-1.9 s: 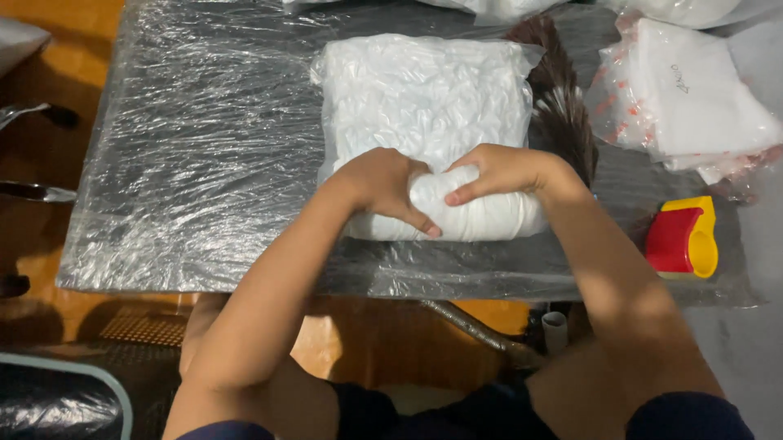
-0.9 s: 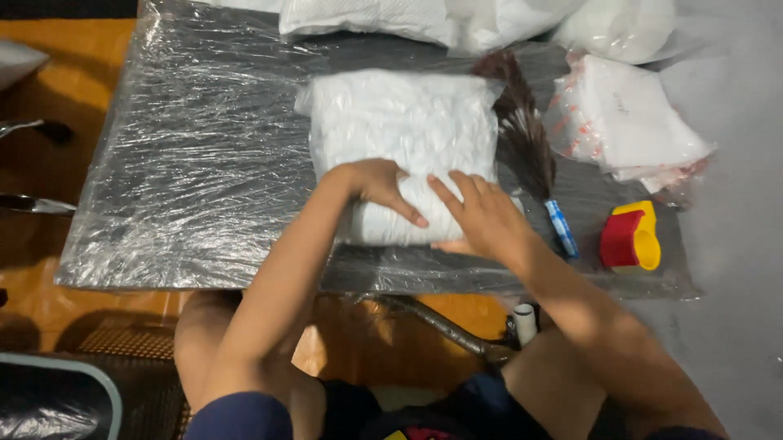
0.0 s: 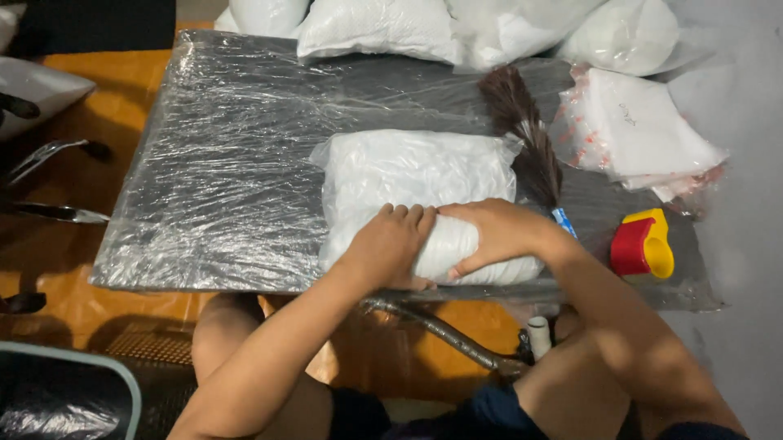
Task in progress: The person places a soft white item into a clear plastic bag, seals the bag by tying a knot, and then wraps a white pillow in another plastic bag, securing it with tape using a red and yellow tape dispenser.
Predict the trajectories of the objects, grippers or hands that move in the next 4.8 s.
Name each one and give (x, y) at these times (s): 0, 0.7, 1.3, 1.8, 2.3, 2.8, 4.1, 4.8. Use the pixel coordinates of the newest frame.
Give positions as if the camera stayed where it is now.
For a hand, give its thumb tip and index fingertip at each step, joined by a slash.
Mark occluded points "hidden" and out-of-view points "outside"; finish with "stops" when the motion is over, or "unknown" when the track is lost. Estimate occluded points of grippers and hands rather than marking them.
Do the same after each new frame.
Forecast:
white pillow in clear plastic bag: (422, 205) (434, 197) (423, 196) (430, 231) (430, 217) (434, 214) (429, 238) (444, 290)
left hand: (425, 286)/(430, 207) (436, 204)/(422, 191) (426, 212)/(418, 186) (452, 265)/(444, 205) (467, 198)/(430, 156) (463, 182)/(423, 180) (466, 295)/(429, 210) (415, 357)/(446, 264)
right hand: (456, 277)/(436, 212) (463, 208)/(445, 203) (438, 253)/(441, 169) (453, 289)/(456, 212) (455, 230)/(446, 179) (440, 153)/(451, 171) (431, 226)/(453, 211) (449, 358)/(460, 279)

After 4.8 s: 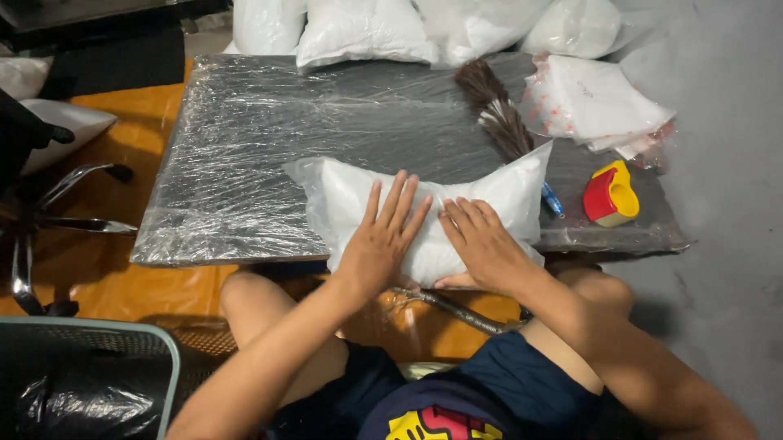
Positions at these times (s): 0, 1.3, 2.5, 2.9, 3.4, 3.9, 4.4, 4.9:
white pillow in clear plastic bag: (428, 226) (442, 165) (442, 163) (438, 165) (445, 166) (440, 164) (436, 164) (442, 167)
red and yellow tape dispenser: (611, 194) (611, 194) (611, 194) (611, 194) (611, 194) (611, 194) (613, 179) (662, 61)
left hand: (410, 292)/(426, 199) (417, 192)/(428, 168) (423, 188)/(446, 169) (416, 206)/(455, 170) (421, 200)/(456, 175) (420, 196)/(450, 176) (418, 197)/(446, 177) (416, 203)/(444, 174)
right hand: (440, 287)/(441, 214) (442, 213)/(443, 157) (482, 216)/(477, 160) (480, 215)/(485, 161) (474, 215)/(484, 162) (612, 156)/(628, 145) (604, 196)/(617, 193) (722, 40)/(696, 42)

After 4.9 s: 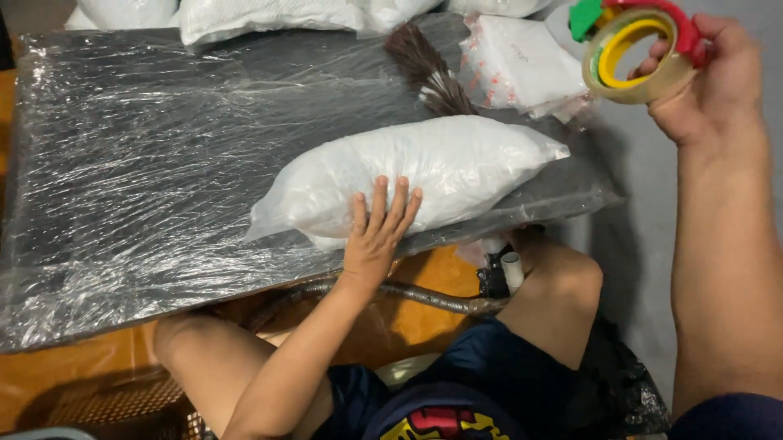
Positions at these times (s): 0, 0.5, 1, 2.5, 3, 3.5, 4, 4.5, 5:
white pillow in clear plastic bag: (410, 177) (405, 180) (395, 183) (397, 180) (394, 175) (394, 166) (404, 184) (408, 191) (415, 199)
red and yellow tape dispenser: (639, 49) (504, 74) (439, 100) (421, 153) (424, 171) (436, 256) (447, 302) (437, 310) (431, 307)
left hand: (385, 220)/(415, 187) (384, 216)/(413, 187) (384, 215)/(413, 186) (387, 201)/(398, 169) (384, 191)/(392, 158) (380, 181)/(388, 149) (389, 186)/(396, 159) (391, 210)/(397, 175) (399, 249)/(402, 203)
right hand: (702, 28)/(674, 29) (556, 36)/(532, 48) (472, 61)/(449, 65) (417, 125)/(416, 149) (426, 165)/(426, 179) (435, 264)/(431, 272) (453, 322)/(445, 327) (437, 326)/(433, 331) (434, 320)/(431, 325)

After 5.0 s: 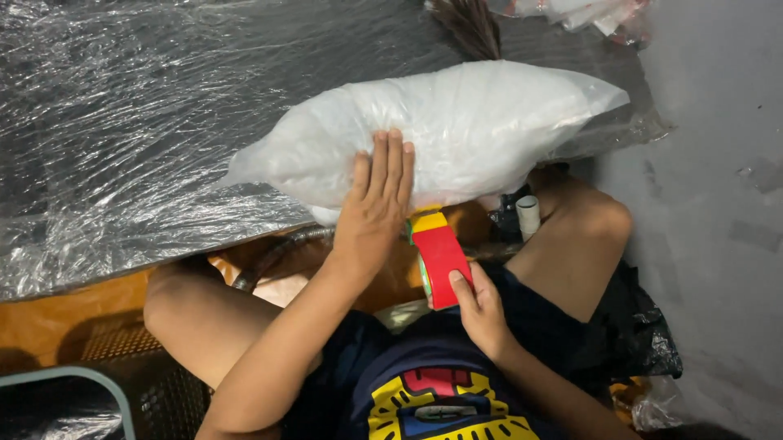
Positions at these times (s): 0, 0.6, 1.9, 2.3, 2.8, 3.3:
white pillow in clear plastic bag: (422, 137) (425, 138) (418, 135) (412, 137) (407, 144) (397, 138)
red and yellow tape dispenser: (439, 257) (433, 253) (594, 118) (578, 82) (595, 88) (595, 88)
left hand: (404, 195)/(407, 142) (426, 203)/(407, 145) (430, 201)/(396, 127) (428, 201)/(394, 129) (429, 202)/(396, 132) (434, 200)/(394, 119)
right hand: (442, 271)/(438, 276) (435, 267)/(433, 259) (588, 144)/(601, 138) (563, 99)/(580, 97) (455, 73)/(442, 38) (416, 123)/(424, 61)

